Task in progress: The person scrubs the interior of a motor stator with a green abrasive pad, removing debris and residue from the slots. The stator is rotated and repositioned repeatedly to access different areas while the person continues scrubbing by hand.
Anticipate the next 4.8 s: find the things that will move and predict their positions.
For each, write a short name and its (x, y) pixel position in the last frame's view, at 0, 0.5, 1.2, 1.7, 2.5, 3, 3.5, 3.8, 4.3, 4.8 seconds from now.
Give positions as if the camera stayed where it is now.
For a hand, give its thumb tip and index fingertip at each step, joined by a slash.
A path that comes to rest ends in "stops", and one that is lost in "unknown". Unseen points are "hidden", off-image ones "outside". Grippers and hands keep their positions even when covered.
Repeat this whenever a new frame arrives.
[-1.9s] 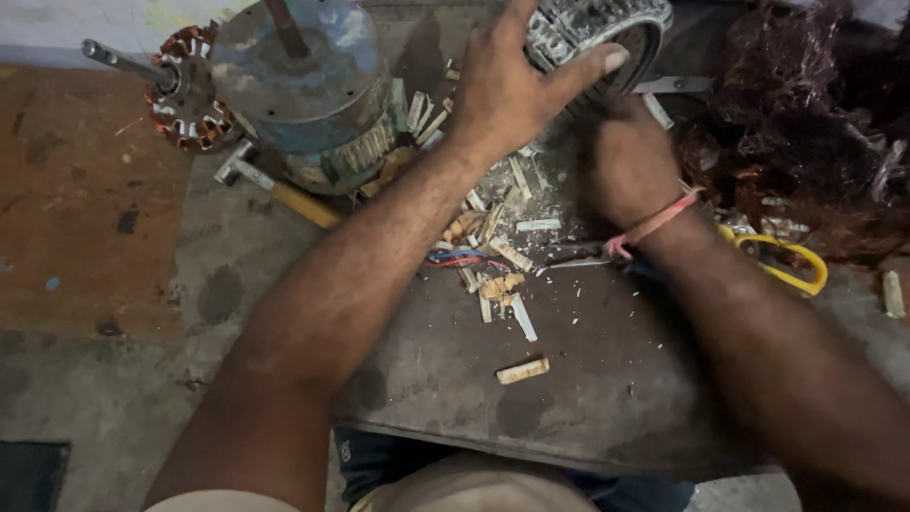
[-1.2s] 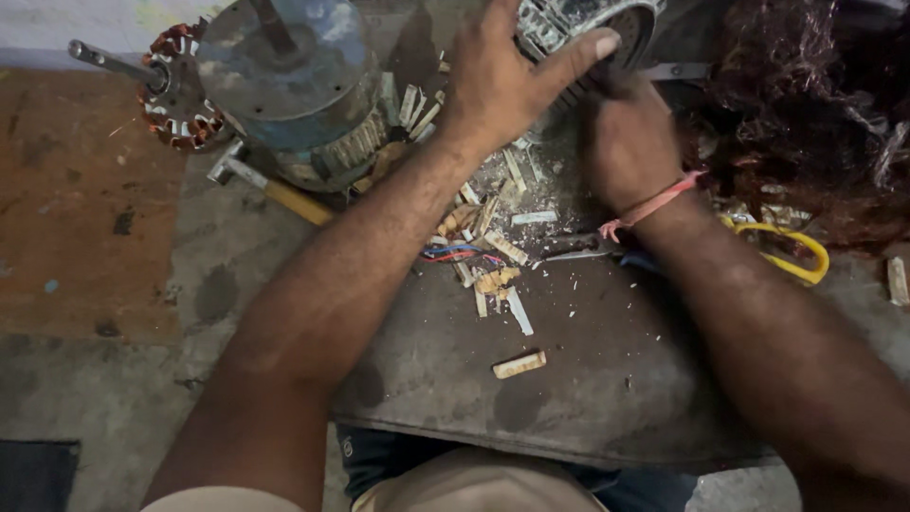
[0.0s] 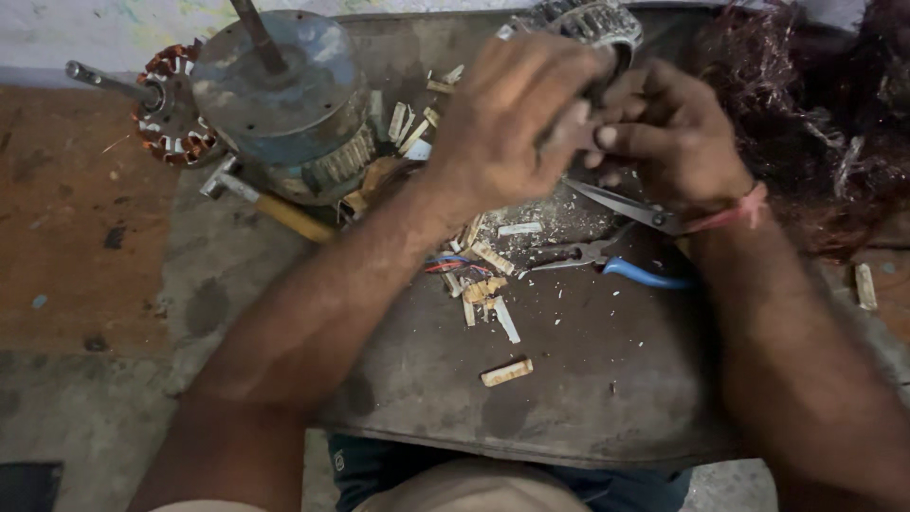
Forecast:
round metal motor stator: (580, 43) (580, 43) (575, 53) (555, 52) (555, 62) (553, 48) (563, 49) (571, 49) (573, 47) (565, 24)
green and brown abrasive pad: (591, 131) (638, 93) (595, 119) hidden hidden hidden hidden hidden (605, 145) hidden
yellow-handled scissors: (671, 223) (671, 223) (671, 223) (671, 223) (671, 223) (671, 223) (671, 223) (671, 223) (671, 223) (699, 163)
left hand: (593, 105)/(599, 43) (608, 134)/(604, 74) (574, 83)/outside (551, 52)/(521, 5) (551, 49)/(516, 5) (553, 51)/(519, 2) (565, 57)/outside (585, 74)/outside (583, 80)/outside (585, 74)/outside
right hand: (612, 130)/(614, 109) (637, 123)/(641, 71) (612, 138)/(600, 112) (575, 145)/(575, 124) (562, 156)/(557, 136) (559, 153)/(552, 128) (560, 166)/(549, 144) (637, 130)/(659, 104) (622, 189)/(623, 146) (602, 129)/(617, 104)

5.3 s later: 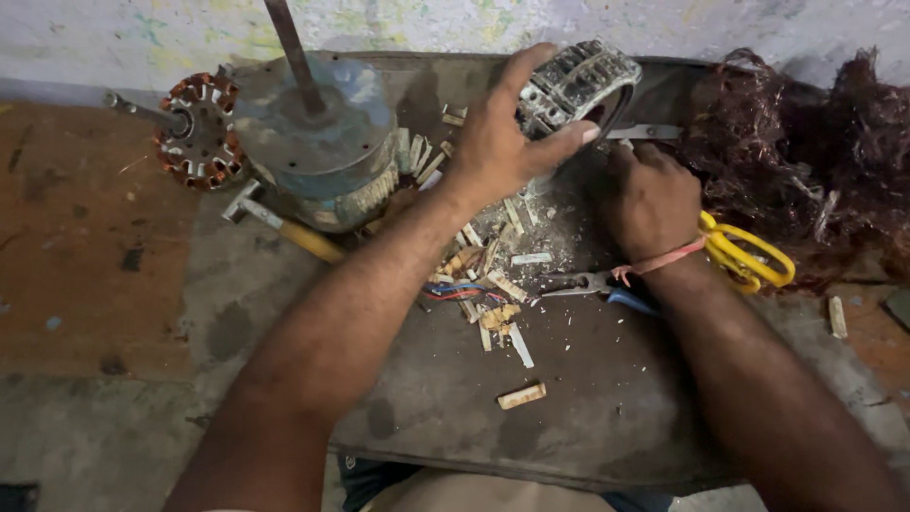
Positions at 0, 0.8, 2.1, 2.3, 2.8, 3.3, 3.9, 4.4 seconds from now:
yellow-handled scissors: (707, 226) (708, 233) (683, 245) (715, 239) (684, 241) (688, 237) (689, 211) (688, 208)
right hand: (612, 180)/(618, 158) (590, 196)/(596, 177) (571, 213)/(574, 197) (604, 190)/(603, 179) (594, 197)/(593, 175) (595, 199)/(594, 185) (586, 193)/(588, 175) (587, 187)/(582, 166)

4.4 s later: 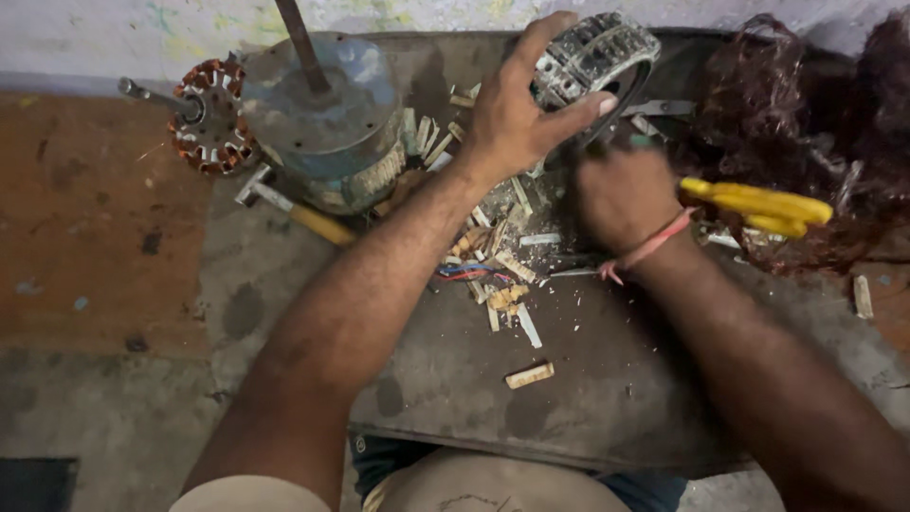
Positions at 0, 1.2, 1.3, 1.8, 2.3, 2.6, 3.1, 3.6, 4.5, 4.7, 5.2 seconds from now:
round metal motor stator: (596, 75) (594, 76) (594, 76) (590, 84) (587, 82) (593, 88) (593, 81) (590, 72) (572, 113) (569, 110) (562, 119)
green and brown abrasive pad: (640, 142) (637, 145) (637, 145) (636, 153) (647, 152) (653, 156) (656, 139) (640, 118) (613, 82) (615, 110) (616, 106)
yellow-handled scissors: (694, 188) (718, 195) (692, 203) (684, 217) (749, 234) (684, 252) stops
left hand: (601, 110)/(567, 20) (602, 109)/(568, 20) (603, 109)/(567, 20) (599, 110)/(567, 24) (590, 106)/(563, 22) (595, 111)/(565, 20) (597, 107)/(566, 20) (602, 90)/(550, 20) (547, 57)/(513, 55) (538, 62)/(500, 57) (536, 81)/(499, 55)
right hand: (594, 172)/(588, 150) (608, 164)/(617, 167) (597, 179)/(598, 169) (582, 198)/(597, 186) (610, 213)/(602, 190) (634, 172)/(666, 175) (665, 154)/(676, 149) (681, 106)/(695, 100) (616, 119)/(610, 98) (621, 134)/(607, 109) (633, 114)/(630, 120)

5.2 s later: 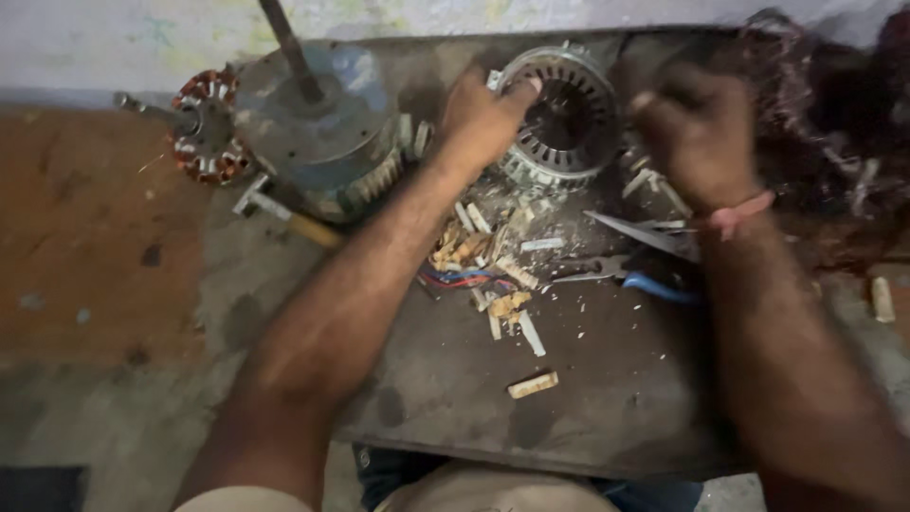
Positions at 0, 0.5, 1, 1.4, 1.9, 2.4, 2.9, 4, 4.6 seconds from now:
round metal motor stator: (559, 117) (543, 129) (541, 128) (542, 132) stops
green and brown abrasive pad: (611, 102) (610, 98) (561, 121) (569, 121) (575, 129) (576, 131) hidden (568, 146) hidden
left hand: (530, 79)/(494, 55) (532, 83)/(506, 63) (557, 129)/(552, 120) (569, 141)/(546, 131) (574, 140)/(565, 99) (578, 126)/(565, 124) (587, 116)/(571, 100) (553, 154)/(556, 141) (549, 149)/(551, 136)
right hand: (629, 109)/(626, 115) (624, 112)/(610, 89) (632, 92)/(637, 91) (610, 113)/(615, 104) (608, 114)/(622, 105) (609, 110)/(618, 108) (611, 109)/(622, 102) (612, 114)/(625, 108) (609, 116)/(623, 111)

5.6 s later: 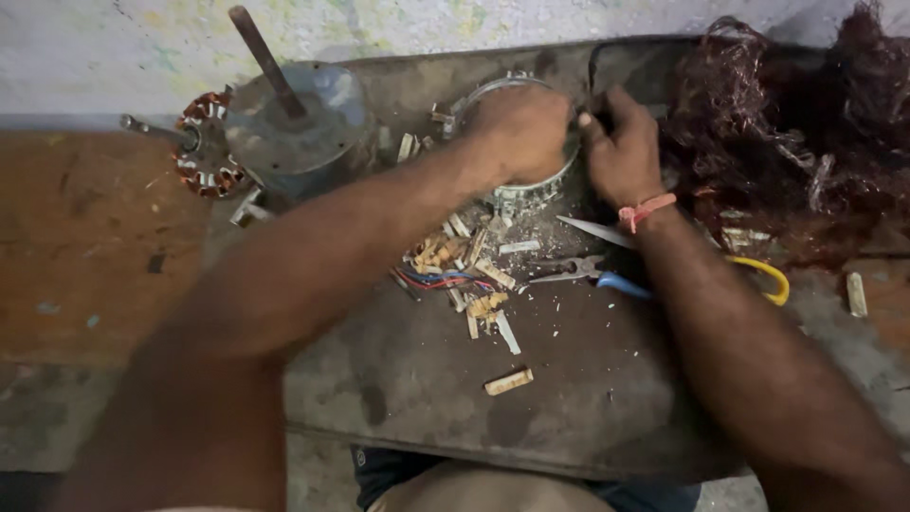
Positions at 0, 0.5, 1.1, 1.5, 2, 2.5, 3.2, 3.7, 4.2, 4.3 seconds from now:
green and brown abrasive pad: (572, 137) (573, 139) (558, 149) (570, 139) (577, 134) (577, 135) (577, 137) (573, 139) (570, 141) hidden
left hand: (542, 144)/(542, 130) (538, 143)/(539, 127) (550, 137)/(546, 125) (538, 143)/(537, 130) (547, 138)/(544, 128) (544, 141)/(543, 128) (539, 153)/(542, 141) (536, 155)/(534, 142) (543, 153)/(545, 143) (540, 163)/(542, 150)

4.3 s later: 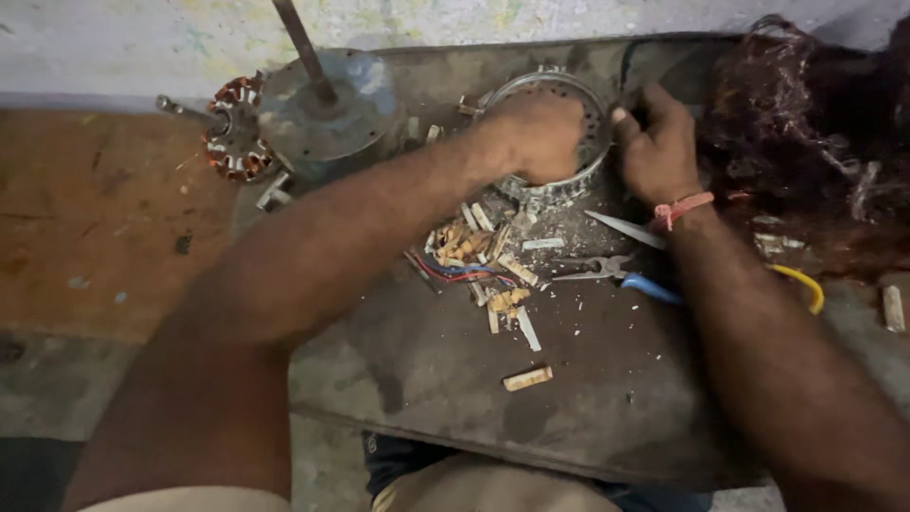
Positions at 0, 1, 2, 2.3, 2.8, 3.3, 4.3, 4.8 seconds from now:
green and brown abrasive pad: hidden hidden hidden (605, 103) (620, 98) (606, 117) (579, 92) (582, 75)
left hand: (569, 157)/(571, 143) (588, 143)/(581, 129) (577, 147)/(577, 133) (597, 112)/(585, 95) (597, 115)/(590, 102) (586, 125)/(583, 101) (574, 93)/(567, 82) (536, 140)/(513, 58)
right hand: (624, 115)/(635, 113) (621, 108)/(637, 111) (624, 106)/(638, 108) (619, 107)/(630, 106) (629, 109)/(642, 112) (631, 107)/(643, 109) (566, 134)/(580, 88) (607, 105)/(601, 86)

